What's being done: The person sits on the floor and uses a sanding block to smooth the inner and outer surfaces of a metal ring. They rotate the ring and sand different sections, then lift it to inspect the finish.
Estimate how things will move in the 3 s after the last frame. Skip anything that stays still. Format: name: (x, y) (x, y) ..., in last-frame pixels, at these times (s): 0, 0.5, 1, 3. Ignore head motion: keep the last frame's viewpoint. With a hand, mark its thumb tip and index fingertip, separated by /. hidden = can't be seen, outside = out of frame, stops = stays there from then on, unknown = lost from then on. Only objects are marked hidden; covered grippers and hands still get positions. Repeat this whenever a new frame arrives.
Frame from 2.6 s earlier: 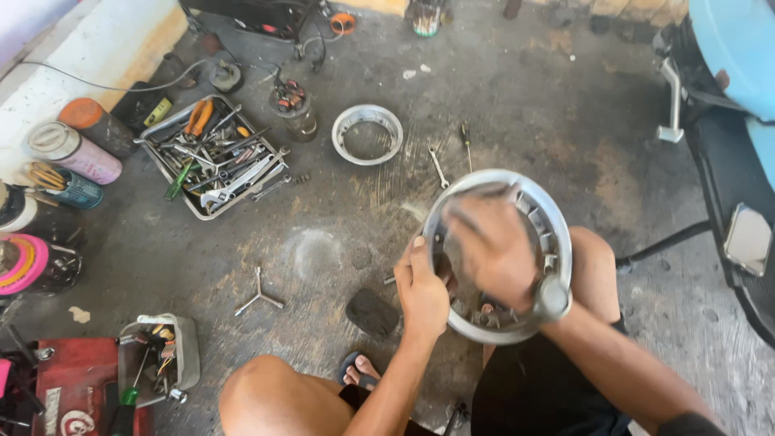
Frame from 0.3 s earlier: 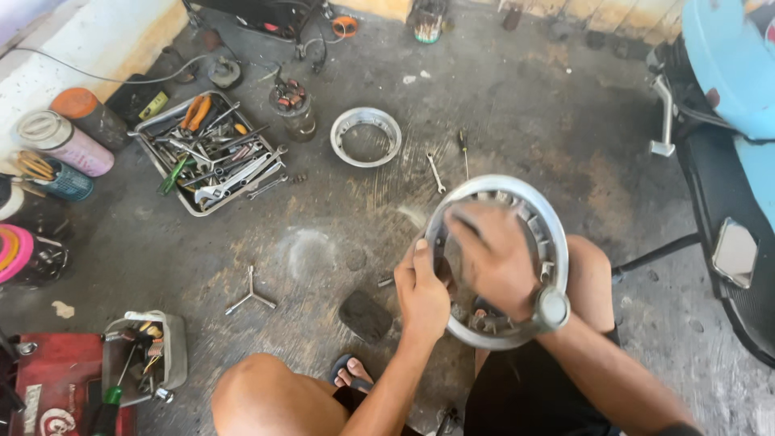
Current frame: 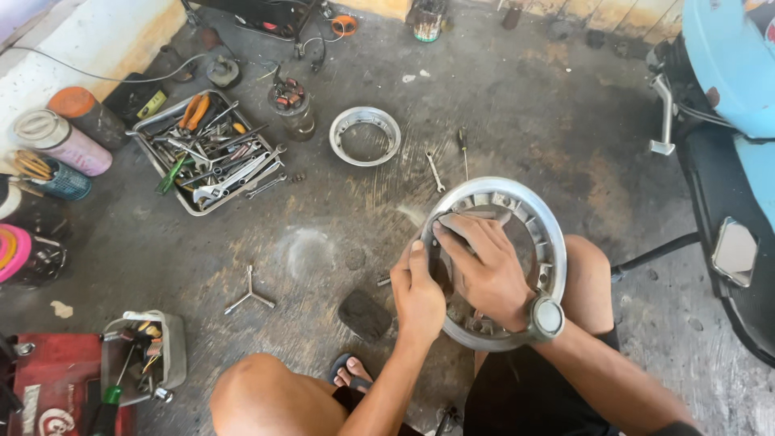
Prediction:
right hand: (567, 224)/(562, 236) (565, 219)/(559, 231) (568, 217)/(562, 228) (566, 209)/(560, 220)

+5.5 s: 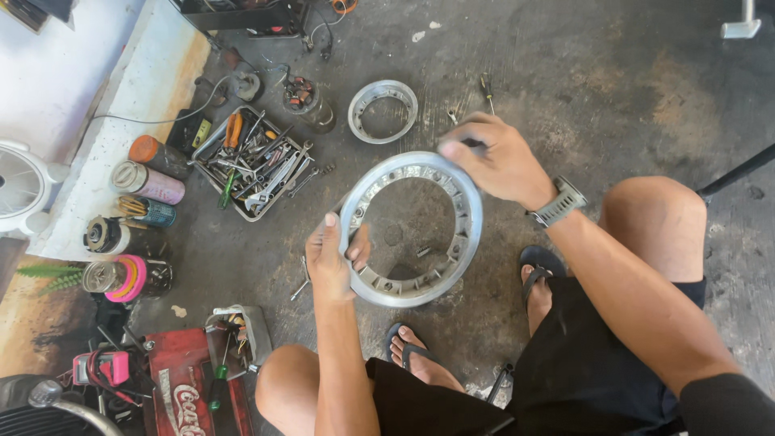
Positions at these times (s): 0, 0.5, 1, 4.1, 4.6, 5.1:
large silver metal wheel rim ring: (411, 229) (419, 226) (415, 218) (401, 165) (342, 167) (371, 164)
dark gray sanding pad: (473, 144) (506, 194) hidden hidden (478, 188) (479, 179)
left hand: (281, 231)/(284, 239) (278, 212)/(284, 221) (280, 213)/(285, 223) (327, 233)/(330, 244) (253, 249)/(254, 261) (275, 263)/(276, 272)
right hand: (581, 122)/(575, 133) (611, 137)/(605, 149) (601, 141)/(596, 154) (582, 159)/(573, 170) (584, 140)/(573, 154) (586, 153)/(574, 168)

